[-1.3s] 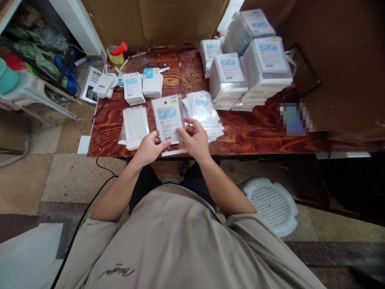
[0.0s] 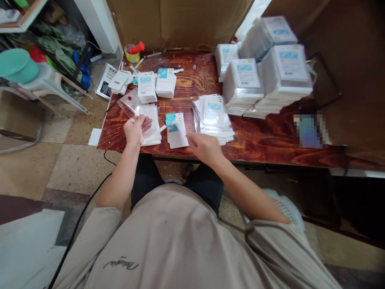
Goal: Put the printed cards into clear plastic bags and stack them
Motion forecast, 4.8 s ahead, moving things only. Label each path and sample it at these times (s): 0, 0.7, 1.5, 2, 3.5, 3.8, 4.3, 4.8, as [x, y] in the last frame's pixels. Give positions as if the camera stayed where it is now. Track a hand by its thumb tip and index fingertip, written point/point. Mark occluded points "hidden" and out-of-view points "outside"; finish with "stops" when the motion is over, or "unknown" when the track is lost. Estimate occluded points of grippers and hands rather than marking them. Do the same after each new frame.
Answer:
printed card: [180, 132] [177, 129] [209, 107] [214, 109] [214, 109] [214, 109] hidden hidden
clear plastic bag: [133, 109] [145, 117] [210, 107] [214, 111] [214, 111] [214, 111] hidden hidden
printed card: hidden hidden [177, 129] [176, 126] [175, 131] [168, 131] [203, 106] [213, 111]
clear plastic bag: hidden hidden [149, 117] [145, 118] [166, 119] [165, 126] [203, 106] [213, 112]
left hand: [144, 114]/[141, 117] [159, 118]/[156, 122] [152, 121]/[141, 118] [141, 123]/[135, 125] [165, 124]/[160, 124] [172, 135]/[168, 132] [165, 127]/[158, 125] [141, 125]/[137, 127]
right hand: [189, 138]/[188, 139] [189, 133]/[186, 135] [215, 115]/[219, 112] [177, 145]/[179, 141] [181, 145]/[181, 155] [175, 147]/[183, 141] [207, 117]/[213, 111] [176, 152]/[177, 144]

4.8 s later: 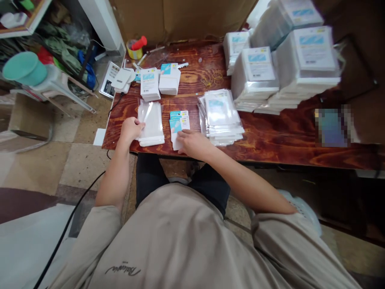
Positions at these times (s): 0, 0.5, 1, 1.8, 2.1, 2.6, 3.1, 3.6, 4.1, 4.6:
printed card: [180, 128] [182, 132] [183, 132] [176, 135] [170, 131] [179, 127] [221, 108] stops
clear plastic bag: [149, 120] [134, 106] [149, 104] [168, 125] [168, 128] [179, 130] [221, 110] stops
printed card: hidden hidden hidden hidden hidden hidden [181, 132] [179, 134] [177, 138] [173, 132]
clear plastic bag: hidden hidden hidden hidden hidden [150, 121] [150, 121] [147, 117] [149, 106] [169, 126]
left hand: [144, 125]/[140, 127] [139, 113]/[140, 116] [162, 115]/[158, 120] [164, 123]/[161, 124] [171, 132]/[170, 129] [186, 137]/[181, 132] [148, 124]/[137, 120] [138, 117]/[139, 124] [156, 115]/[156, 121] [168, 128]/[167, 128]
right hand: [180, 152]/[181, 144] [190, 139]/[187, 139] [201, 132]/[199, 136] [186, 144]/[189, 153] [181, 146]/[188, 145] [185, 141]/[190, 132] [225, 116]/[232, 108] [184, 148]/[183, 148] [188, 140]/[188, 140] [178, 152]/[183, 143]

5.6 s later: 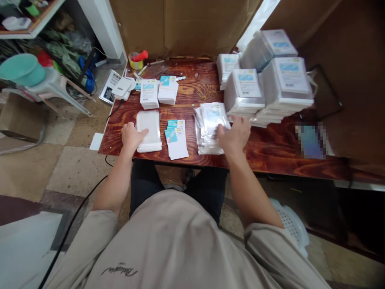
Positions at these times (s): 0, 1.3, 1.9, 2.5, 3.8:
printed card: [177, 140] [174, 141] [174, 133] [216, 119] [214, 119]
clear plastic bag: [149, 128] [163, 131] [174, 134] [216, 121] [214, 121]
printed card: hidden hidden hidden [177, 138] [173, 145]
clear plastic bag: hidden hidden [149, 128] [149, 128] [142, 115]
left hand: [146, 129]/[135, 125] [164, 133]/[160, 132] [180, 153]/[177, 145] [150, 130]/[140, 125] [154, 123]/[151, 127]
right hand: [221, 125]/[229, 117] [185, 151]/[183, 151] [179, 151]/[183, 156] [222, 126]/[236, 118] [184, 145]/[186, 145]

